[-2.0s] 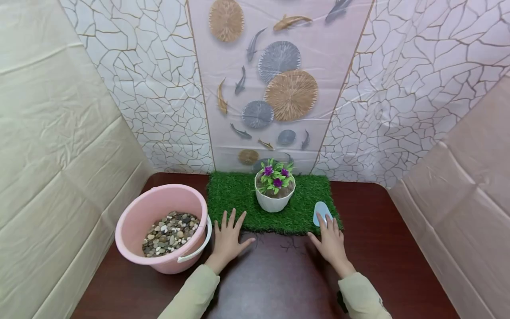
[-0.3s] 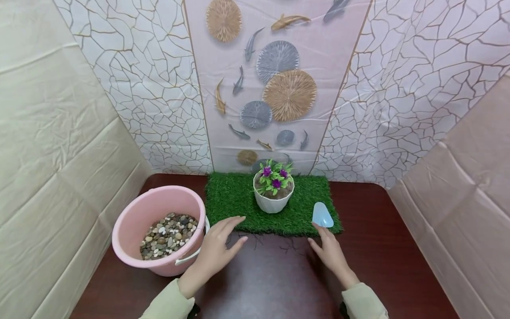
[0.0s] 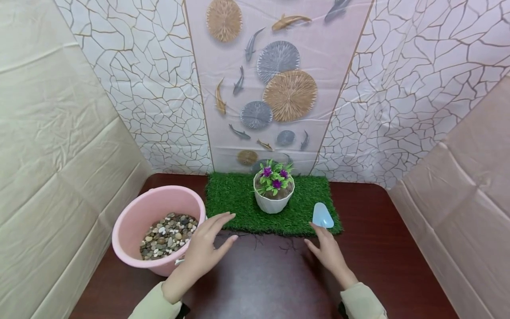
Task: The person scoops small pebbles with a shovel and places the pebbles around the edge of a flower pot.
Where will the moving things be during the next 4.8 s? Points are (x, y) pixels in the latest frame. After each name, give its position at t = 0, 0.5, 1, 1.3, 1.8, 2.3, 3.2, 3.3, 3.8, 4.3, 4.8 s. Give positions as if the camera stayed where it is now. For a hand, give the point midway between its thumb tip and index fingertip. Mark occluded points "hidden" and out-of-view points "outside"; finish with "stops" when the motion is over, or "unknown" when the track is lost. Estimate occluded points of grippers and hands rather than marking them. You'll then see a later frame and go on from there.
pink plastic bucket of pebbles: (160, 230) (160, 230) (160, 230) (160, 230) (160, 230) (160, 230) (161, 230) (161, 230) (162, 232) (175, 236) (199, 246)
left hand: (241, 224) (205, 210) (171, 201) (157, 198) (137, 197) (136, 193) (144, 202) (143, 202) (142, 206) (154, 208) (177, 216)
right hand: (312, 230) (312, 232) (313, 233) (313, 234) (316, 234) (323, 236) (334, 240) stops

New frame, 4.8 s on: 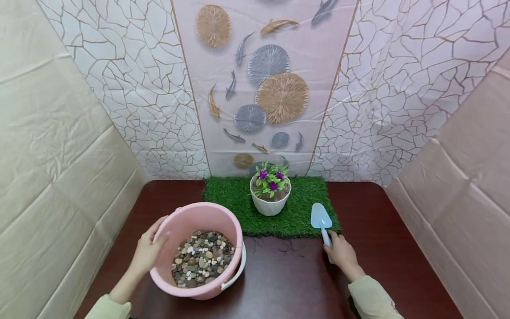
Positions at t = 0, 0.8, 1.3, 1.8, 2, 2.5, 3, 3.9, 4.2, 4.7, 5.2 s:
pink plastic bucket of pebbles: (197, 251) (232, 256) (256, 260) (265, 263) (267, 263) (273, 264) stops
small light blue shovel: (321, 221) (321, 220) (321, 220) (320, 220) (321, 220) (321, 220) (321, 220) (320, 219) (315, 218) (312, 211) (308, 202)
left hand: (174, 222) (205, 231) (228, 231) (240, 229) (242, 228) (249, 226) (253, 223) (253, 221) (248, 225) (242, 232) (238, 237)
right hand: (331, 237) (329, 237) (329, 237) (328, 236) (328, 236) (328, 236) (330, 237) (332, 231) (328, 231) (327, 224) (326, 216)

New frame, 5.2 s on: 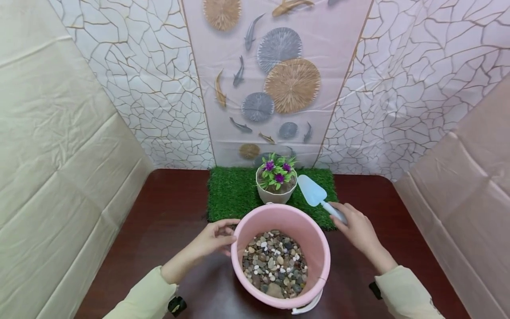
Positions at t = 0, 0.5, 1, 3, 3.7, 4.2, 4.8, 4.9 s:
small light blue shovel: (316, 195) (308, 199) (294, 221) (276, 250) (270, 250) stops
right hand: (334, 210) (332, 212) (322, 228) (296, 242) stops

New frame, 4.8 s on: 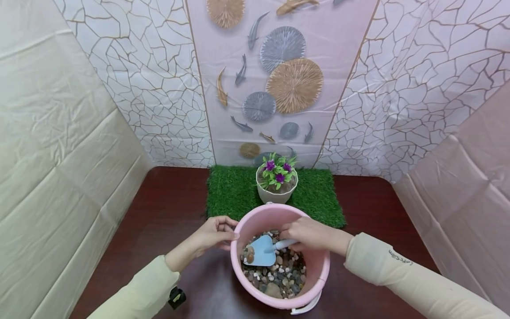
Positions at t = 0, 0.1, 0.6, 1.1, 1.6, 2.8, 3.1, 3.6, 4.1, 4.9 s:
small light blue shovel: (267, 249) (267, 249) (271, 246) (275, 242) (280, 235) (297, 218) (301, 214) (305, 208) (307, 201) (312, 196)
scoopful of small pebbles: (248, 254) (248, 254) (250, 251) (253, 247) (259, 237) (276, 217) (280, 212) (283, 205) (291, 197) (299, 192)
right hand: (292, 244) (292, 244) (297, 241) (301, 237) (309, 233) (326, 218) (328, 214) (331, 209) (333, 203) (336, 199)

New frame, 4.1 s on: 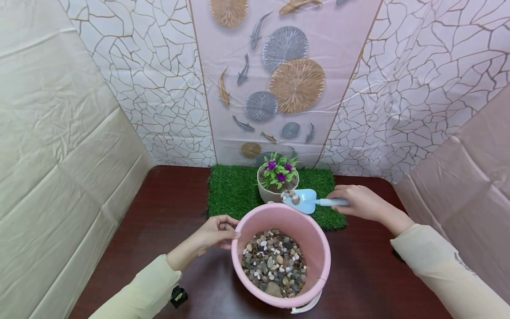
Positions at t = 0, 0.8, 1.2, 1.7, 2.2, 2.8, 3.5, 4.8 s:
small light blue shovel: (308, 201) (313, 196) (314, 192) (313, 187) (311, 183) (310, 183) (310, 180) (317, 189)
scoopful of small pebbles: (292, 197) (300, 192) (300, 188) (300, 184) (295, 183) hidden hidden hidden
right hand: (334, 203) (337, 199) (336, 195) (334, 189) (331, 185) (331, 185) (333, 182) (344, 193)

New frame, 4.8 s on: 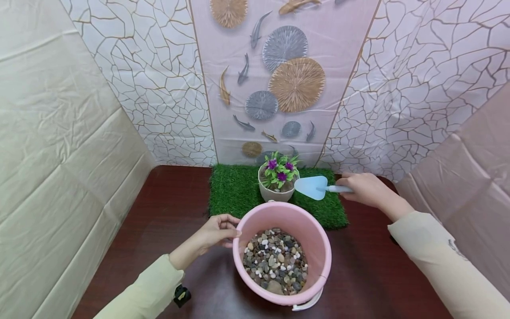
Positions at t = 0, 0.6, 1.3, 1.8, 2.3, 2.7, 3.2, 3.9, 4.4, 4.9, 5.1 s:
small light blue shovel: (318, 188) (309, 195) (296, 208) (291, 216) (288, 228) (288, 230) (286, 234) (284, 237) stops
right hand: (344, 191) (337, 199) (326, 209) (321, 217) (317, 228) (313, 228) (307, 230) (304, 230) (301, 233) stops

